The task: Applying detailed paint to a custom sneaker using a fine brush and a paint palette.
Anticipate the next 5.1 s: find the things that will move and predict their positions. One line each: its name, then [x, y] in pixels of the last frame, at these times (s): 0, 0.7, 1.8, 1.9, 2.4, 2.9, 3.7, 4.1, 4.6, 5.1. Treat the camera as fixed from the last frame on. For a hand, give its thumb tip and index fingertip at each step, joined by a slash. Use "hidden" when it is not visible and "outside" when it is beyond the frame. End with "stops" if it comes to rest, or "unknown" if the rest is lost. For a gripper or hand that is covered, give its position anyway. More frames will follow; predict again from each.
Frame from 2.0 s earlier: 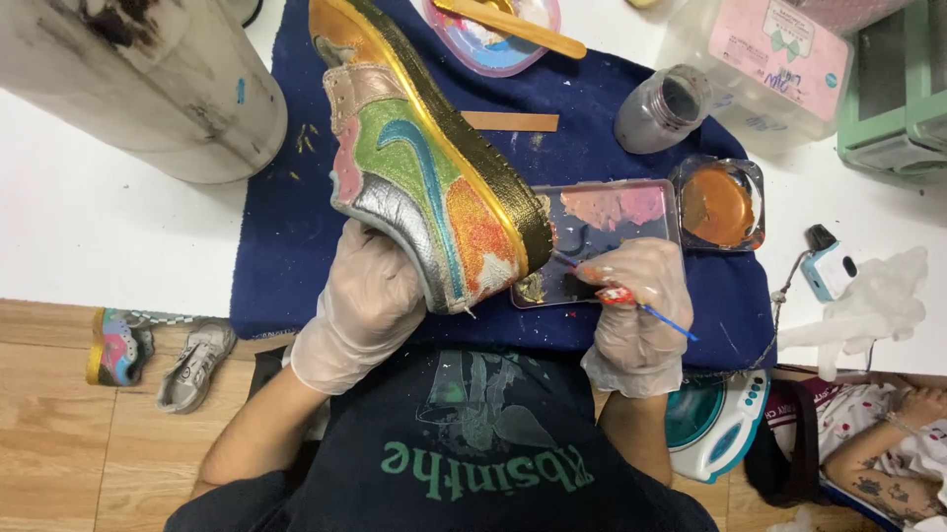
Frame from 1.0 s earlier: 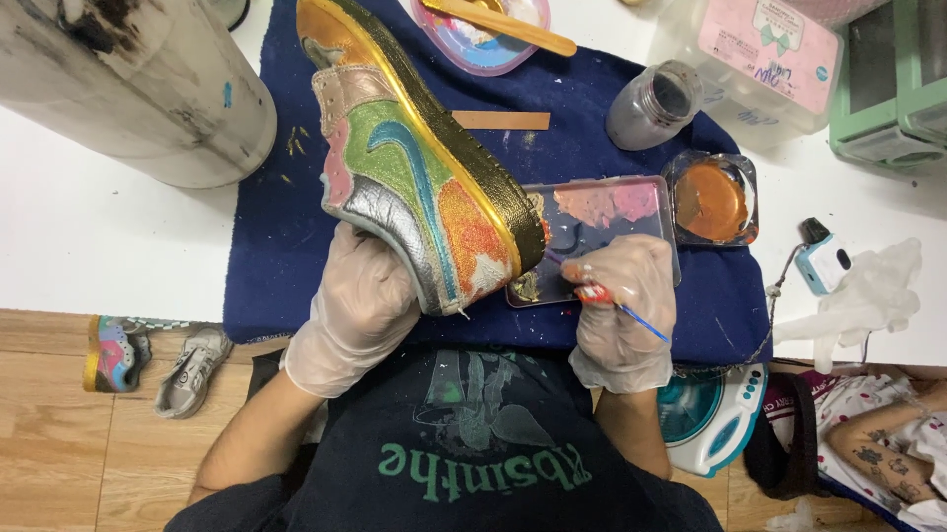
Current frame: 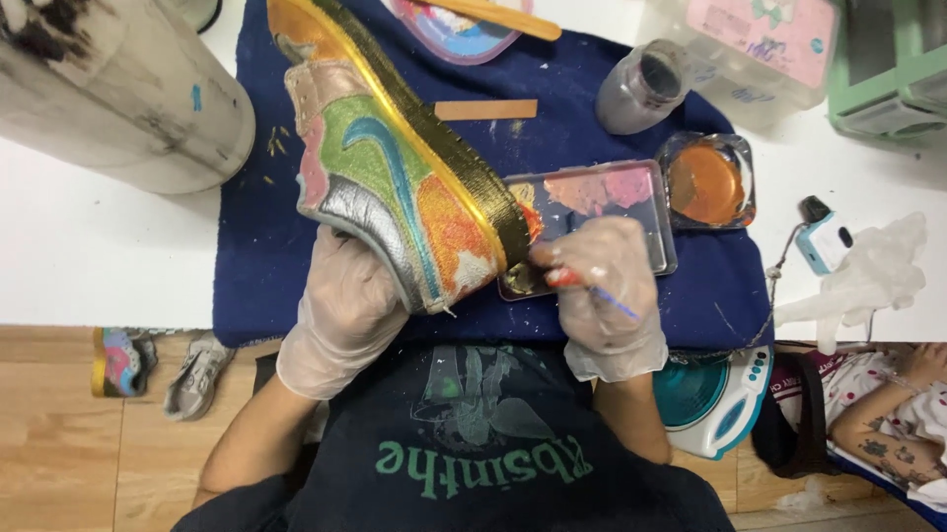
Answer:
multicolored sneaker with gold sole: [397, 160] [397, 160] [400, 157] [400, 158] [399, 159] [409, 151] [417, 153] [412, 156] [414, 155] [420, 154]
fine blue paintbrush: [577, 281] [576, 288] [588, 283] [612, 271] [590, 279] [614, 275] [615, 375] [618, 376] [612, 375] [632, 393]
left hand: [411, 214]/[429, 192] [439, 266]/[416, 218] [421, 267]/[426, 226] [420, 266]/[427, 227] [389, 242]/[425, 222] [422, 249]/[426, 236] [415, 242]/[431, 234] [413, 242]/[436, 230] [415, 246]/[428, 235] [404, 241]/[414, 230]
right hand: [554, 279]/[542, 264] [553, 281]/[540, 267] [564, 276]/[544, 263] [591, 270]/[569, 255] [575, 268]/[554, 256] [610, 265]/[577, 254] [620, 395]/[588, 363] [607, 390]/[582, 364] [664, 452]/[576, 362] [620, 398]/[589, 364]

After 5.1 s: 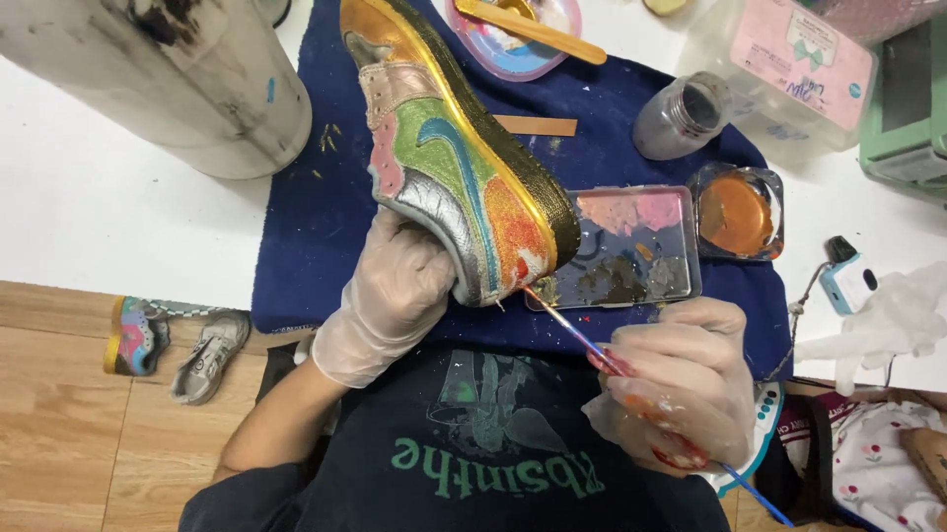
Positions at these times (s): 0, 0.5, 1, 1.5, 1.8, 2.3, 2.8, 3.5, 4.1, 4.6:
fine blue paintbrush: [656, 403] [646, 399] [634, 402] [625, 401] [632, 394] [635, 407] [620, 404] [647, 332] [626, 317] [632, 417]
left hand: [437, 239]/[449, 229] [435, 236]/[446, 220] [433, 231]/[446, 214] [432, 224]/[452, 206] [428, 222]/[452, 204] [418, 212]/[453, 192] [450, 254]/[457, 249] [429, 254]/[459, 260] [422, 256]/[468, 255] [447, 251]/[455, 255]
right hand: [644, 407]/[612, 373] [636, 407]/[606, 373] [643, 445]/[605, 386] [626, 428]/[596, 383] [620, 407]/[606, 381] [634, 431]/[606, 392] [613, 417]/[594, 388] [624, 344]/[616, 323] [596, 312]/[587, 291] [660, 468]/[614, 422]

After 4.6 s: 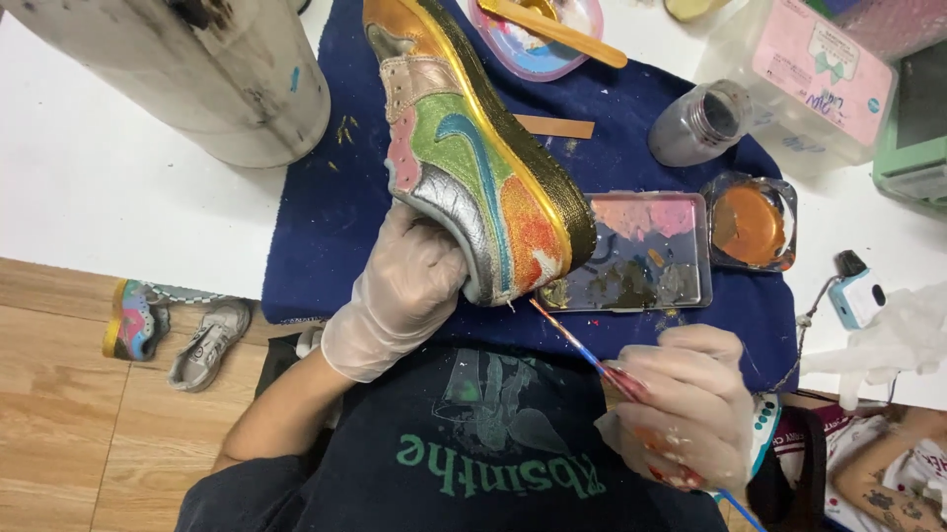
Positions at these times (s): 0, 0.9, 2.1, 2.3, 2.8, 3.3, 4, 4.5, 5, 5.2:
fine blue paintbrush: [645, 414] [631, 412] [642, 318] [618, 310] [633, 304] [645, 313] [710, 376] [622, 411] [617, 414] [605, 411]
left hand: [463, 241]/[470, 245] [463, 240]/[473, 237] [457, 247]/[469, 234] [456, 250]/[467, 235] [458, 247]/[476, 245] [457, 245]/[478, 243] [452, 241]/[475, 241] [444, 241]/[471, 241] stops
right hand: [674, 465]/[625, 419] [650, 449]/[619, 407] [593, 317]/[593, 292] [593, 303]/[583, 284] [609, 303]/[597, 279] [618, 311]/[603, 286] [737, 421]/[697, 380] [638, 439]/[609, 407] [625, 438]/[599, 405] [606, 434]/[583, 394]

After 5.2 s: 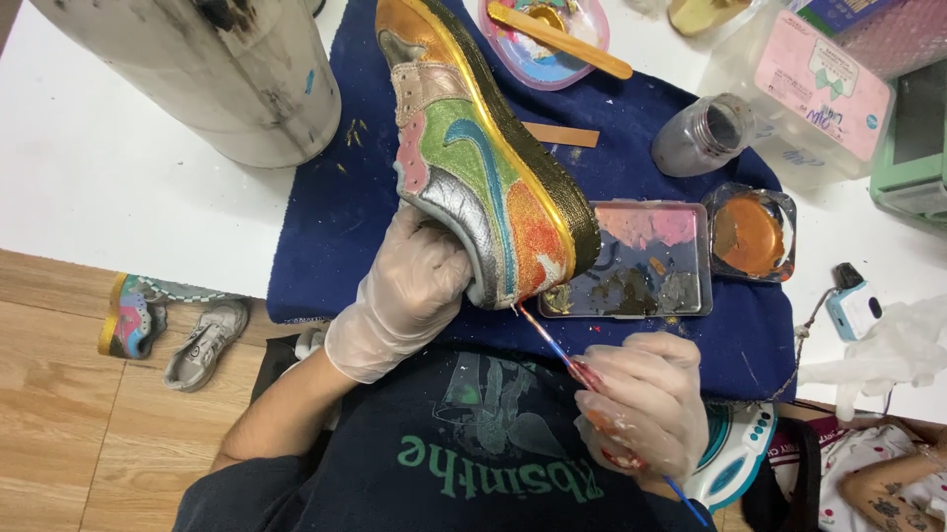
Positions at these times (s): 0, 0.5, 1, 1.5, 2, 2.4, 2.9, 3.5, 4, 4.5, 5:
multicolored sneaker with gold sole: [485, 158] [486, 158] [488, 157] [487, 158] [486, 154] [503, 124] [506, 102] [519, 97] [500, 133] [505, 144] [508, 142]
fine blue paintbrush: [611, 414] [621, 417] [608, 415] [616, 417] [643, 415] [699, 412] [689, 352] [640, 312] [651, 322] [687, 398] [661, 393]
left hand: [450, 242]/[478, 245] [446, 243]/[478, 246] [445, 242]/[478, 247] [442, 242]/[477, 250] [438, 241]/[477, 249] [437, 193]/[481, 204] [451, 166]/[497, 176] [453, 153]/[512, 177] [468, 205]/[505, 227] [487, 224]/[513, 224] [496, 230]/[516, 227]
right hand: [613, 436]/[590, 397] [621, 433]/[600, 400] [595, 420]/[588, 398] [602, 426]/[593, 397] [646, 441]/[624, 415] [723, 467]/[716, 430] [709, 374]/[693, 335] [619, 308]/[609, 286] [634, 319]/[622, 302] [662, 408]/[669, 393] [631, 389]/[642, 379]

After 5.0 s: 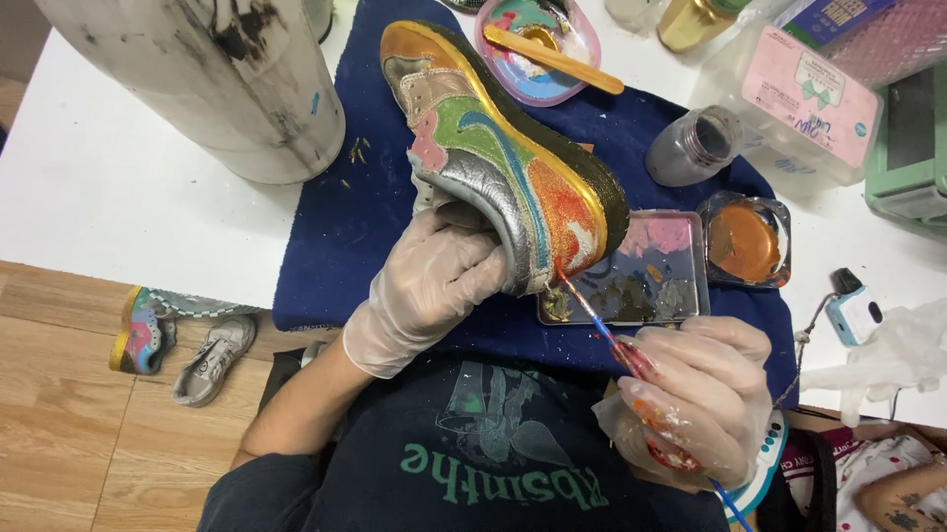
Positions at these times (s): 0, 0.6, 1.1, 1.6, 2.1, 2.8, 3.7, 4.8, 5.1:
fine blue paintbrush: [657, 402] [655, 401] [657, 401] [654, 401] [647, 403] [645, 408] [725, 406] [633, 322] [635, 321]
left hand: [495, 246]/[513, 243] [494, 243]/[513, 243] [495, 242]/[516, 241] [496, 243]/[517, 242] [496, 243]/[517, 242] [495, 244]/[516, 244] [482, 244]/[516, 243] [481, 224]/[519, 248] [484, 236]/[516, 262]
right hand: [628, 398]/[638, 388] [662, 423]/[641, 392] [658, 411]/[640, 395] [634, 390]/[640, 396] [630, 403]/[631, 393] [614, 395]/[628, 399] [747, 440]/[716, 397] [612, 316]/[600, 298] [624, 318]/[598, 293]

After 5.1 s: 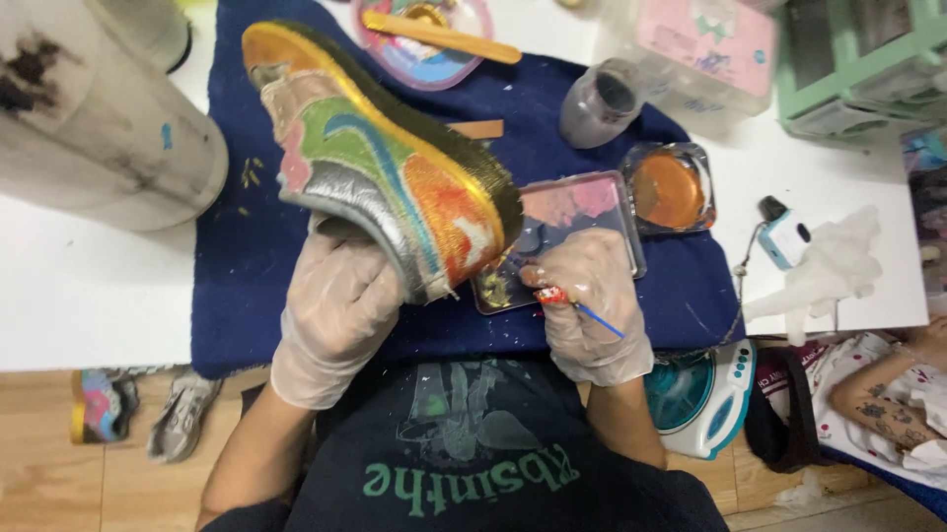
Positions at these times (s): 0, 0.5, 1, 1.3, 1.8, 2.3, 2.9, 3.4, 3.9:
left hand: [395, 242]/[427, 265] [399, 252]/[429, 278] [399, 253]/[429, 276] [400, 256]/[427, 276] [403, 257]/[428, 276] [404, 260]/[428, 275] [408, 260]/[430, 274] stops
right hand: [550, 298]/[526, 276] [550, 294]/[537, 266] stops

